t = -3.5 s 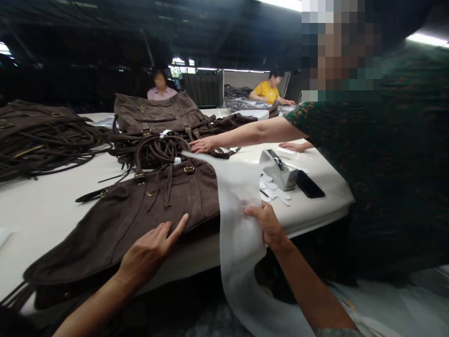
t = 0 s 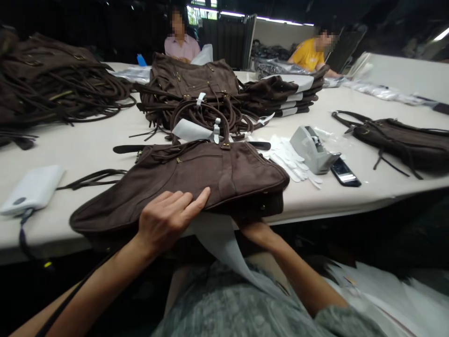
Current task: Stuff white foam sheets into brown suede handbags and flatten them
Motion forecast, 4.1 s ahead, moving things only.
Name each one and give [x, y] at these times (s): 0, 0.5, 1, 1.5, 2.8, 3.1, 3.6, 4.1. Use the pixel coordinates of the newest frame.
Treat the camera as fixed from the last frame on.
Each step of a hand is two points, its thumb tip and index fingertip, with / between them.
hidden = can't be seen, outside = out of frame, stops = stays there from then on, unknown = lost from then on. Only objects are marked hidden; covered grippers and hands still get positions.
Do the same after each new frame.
brown suede handbag: [186, 183] [196, 187] [195, 188] [203, 178] [181, 203] stops
white foam sheet: hidden [230, 277] [233, 272] [195, 206] [215, 204] [217, 200] [208, 198] [210, 202]
left hand: [189, 202]/[208, 191] [216, 215]/[230, 203] [215, 225]/[227, 210] [208, 239]/[218, 217] [210, 170]/[203, 178] [204, 168]/[198, 180] [189, 169]/[185, 182] [201, 165]/[195, 168]

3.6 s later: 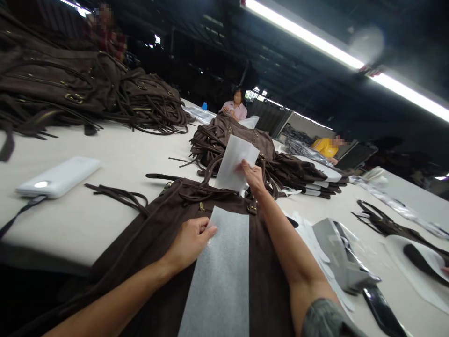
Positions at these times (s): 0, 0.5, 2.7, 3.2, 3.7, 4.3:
white foam sheet: [221, 271] [220, 276] [225, 235] [236, 212] [217, 246] [208, 267]
left hand: [219, 226]/[206, 238] [227, 221]/[218, 222] [231, 197]/[223, 202] [237, 202]/[229, 204] [221, 216]/[214, 219] [220, 225]/[217, 226]
right hand: [241, 161]/[236, 170] [241, 191]/[239, 197] unknown

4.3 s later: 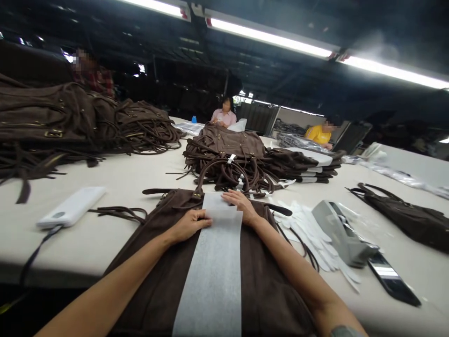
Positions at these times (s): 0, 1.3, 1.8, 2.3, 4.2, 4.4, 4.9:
left hand: [216, 222]/[215, 224] [211, 206]/[204, 212] [211, 206]/[208, 211] [211, 208]/[207, 212] [214, 201]/[209, 208] stops
right hand: [226, 210]/[219, 198] [233, 234]/[225, 243] [223, 240]/[223, 248] [240, 251]/[229, 262] [232, 235]/[219, 225] [233, 245]/[218, 233] [220, 259]/[213, 241]

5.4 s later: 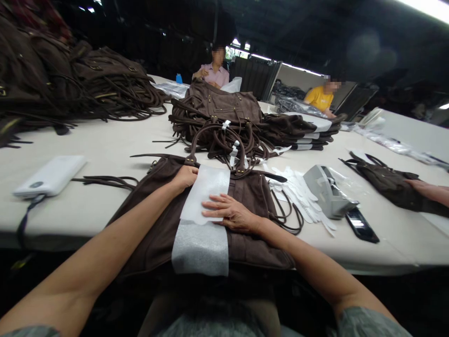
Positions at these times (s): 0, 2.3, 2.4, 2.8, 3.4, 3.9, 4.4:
piece of clear tape: hidden [355, 186] [356, 192] [351, 206] [342, 217] [215, 230] [212, 229]
right hand: [214, 221]/[202, 215] [361, 188]/[359, 195] [363, 192]/[362, 199] [355, 205]/[350, 212] [347, 217]/[341, 220] [220, 226]/[219, 229] [210, 227]/[219, 226]

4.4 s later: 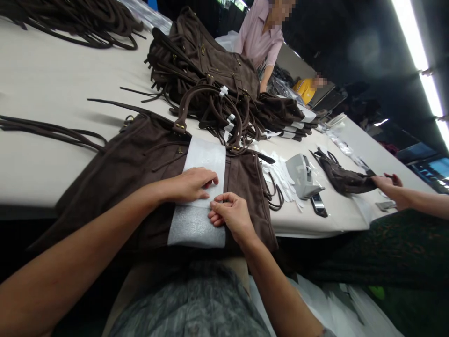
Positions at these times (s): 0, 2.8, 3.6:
piece of clear tape: hidden [319, 198] [200, 204]
left hand: [207, 196]/[215, 188] [216, 185]/[217, 184] [202, 192]/[216, 188]
right hand: [208, 203]/[216, 202] [321, 197]/[317, 201] [198, 199]/[202, 202]

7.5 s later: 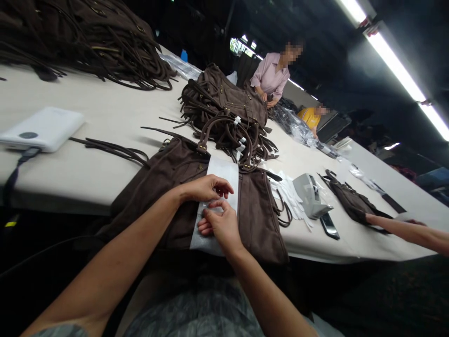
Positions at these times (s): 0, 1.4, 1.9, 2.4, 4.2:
brown suede handbag: [200, 201] [219, 193] [245, 109] [227, 146] [215, 197]
white foam sheet: [216, 204] hidden [247, 133] [241, 128] [218, 198]
right hand: [202, 209]/[209, 206] [285, 218]/[269, 226] [273, 203]/[266, 190] [290, 176]/[291, 163] [218, 234]/[229, 245]

